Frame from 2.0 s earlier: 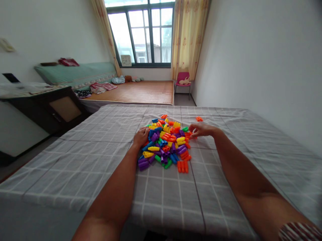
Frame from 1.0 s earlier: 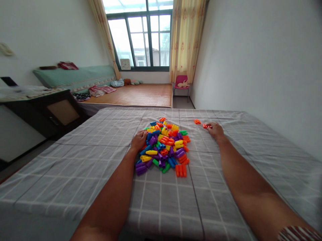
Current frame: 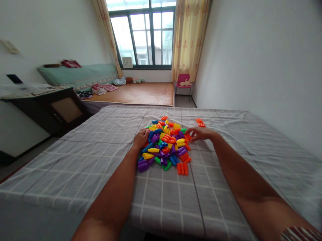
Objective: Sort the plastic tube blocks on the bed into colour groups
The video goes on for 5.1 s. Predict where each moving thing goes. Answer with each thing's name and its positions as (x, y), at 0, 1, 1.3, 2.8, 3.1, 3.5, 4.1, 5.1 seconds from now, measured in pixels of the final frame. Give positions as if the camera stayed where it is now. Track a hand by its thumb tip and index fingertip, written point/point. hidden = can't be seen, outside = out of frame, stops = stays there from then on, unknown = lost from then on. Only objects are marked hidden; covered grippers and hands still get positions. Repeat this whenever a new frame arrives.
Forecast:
orange tube block: (170, 140) (203, 118) (213, 124) (204, 123) (201, 123) stops
orange tube block: hidden hidden hidden (176, 130) (176, 130) (179, 129) (211, 124) (206, 122)
left hand: (148, 130)/(151, 132) (148, 130)/(151, 131) (143, 127)/(147, 127) (144, 129)/(147, 129) stops
right hand: (191, 141)/(187, 135) (203, 120)/(202, 117) (212, 128)/(211, 123) (202, 125)/(205, 122) (187, 125)/(184, 123) (181, 130)/(182, 130) (212, 125)/(212, 123) (209, 124)/(205, 120)

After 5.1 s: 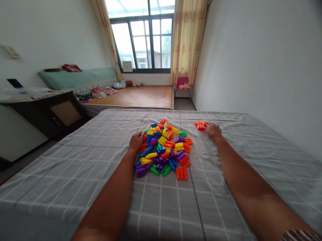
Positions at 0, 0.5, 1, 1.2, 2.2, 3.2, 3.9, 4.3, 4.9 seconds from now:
orange tube block: (189, 141) (188, 141) (190, 138) (206, 124) (204, 125) hidden hidden hidden hidden
orange tube block: (187, 147) (187, 147) (187, 147) (187, 147) (187, 147) (195, 139) (206, 122) hidden hidden
right hand: (208, 127)/(205, 123) (191, 146)/(187, 140) (193, 141)/(189, 136) (205, 130)/(202, 124) (203, 129)/(201, 127) (198, 142)/(194, 138) (202, 124)/(206, 122) (189, 124)/(190, 123) (183, 134)/(182, 131)

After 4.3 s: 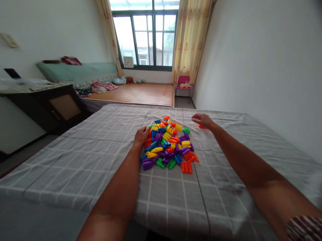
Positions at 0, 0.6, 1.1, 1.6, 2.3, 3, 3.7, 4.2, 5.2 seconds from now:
orange tube block: hidden (186, 128) (197, 132) (219, 120) (212, 123) (212, 123) hidden hidden hidden
orange tube block: hidden hidden hidden hidden hidden (175, 132) (217, 124) (213, 124) (212, 123)
right hand: (193, 121)/(193, 120) (187, 130)/(186, 128) (198, 134)/(195, 131) (219, 123)/(218, 119) (216, 125)/(213, 123) (175, 134)/(173, 131) (214, 124)/(217, 122) (211, 127)/(210, 124) (165, 130)/(159, 126)

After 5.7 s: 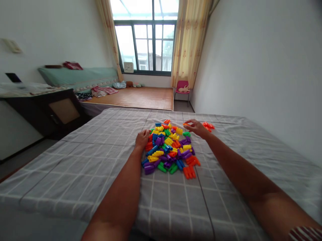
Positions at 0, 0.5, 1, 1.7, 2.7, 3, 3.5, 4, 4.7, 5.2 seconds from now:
orange tube block: (187, 125) (223, 138) (216, 124) hidden hidden hidden hidden hidden hidden hidden
orange tube block: (149, 145) (149, 145) (149, 145) (149, 145) (201, 126) (208, 137) (221, 124) (216, 125) stops
orange tube block: hidden hidden hidden hidden hidden (151, 139) (151, 139) (151, 139) (151, 139) (159, 134)
left hand: (149, 131)/(151, 132) (150, 131)/(152, 133) (150, 131)/(152, 134) (144, 128)/(148, 129) stops
right hand: (185, 126)/(186, 125) (223, 128)/(225, 133) (218, 126)/(216, 122) (202, 121)/(199, 118) (196, 130)/(201, 128) (207, 138)/(208, 134) (220, 127)/(219, 124) (217, 129)/(214, 124) (153, 137)/(149, 133) (159, 136)/(155, 134)

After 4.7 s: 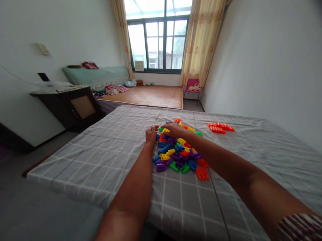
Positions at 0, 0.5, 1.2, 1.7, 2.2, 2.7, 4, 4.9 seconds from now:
orange tube block: (163, 137) (170, 132) (185, 131) (191, 137) (233, 131) (225, 128) hidden hidden
orange tube block: hidden hidden hidden hidden hidden hidden (198, 125) (233, 128)
right hand: (164, 134)/(160, 130) (170, 134)/(166, 132) (184, 130)/(178, 129) (192, 141)/(188, 136) (230, 133)/(230, 129) (226, 130)/(221, 128) (198, 125)/(198, 125) (229, 130)/(232, 129)

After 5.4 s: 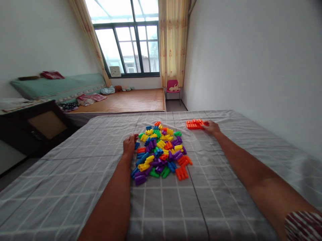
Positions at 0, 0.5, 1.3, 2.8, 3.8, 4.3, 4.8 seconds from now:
orange tube block: (205, 124) (203, 124) (199, 126) hidden hidden hidden hidden
orange tube block: (157, 124) (157, 124) hidden (204, 122) (200, 120) (206, 123) (202, 122)

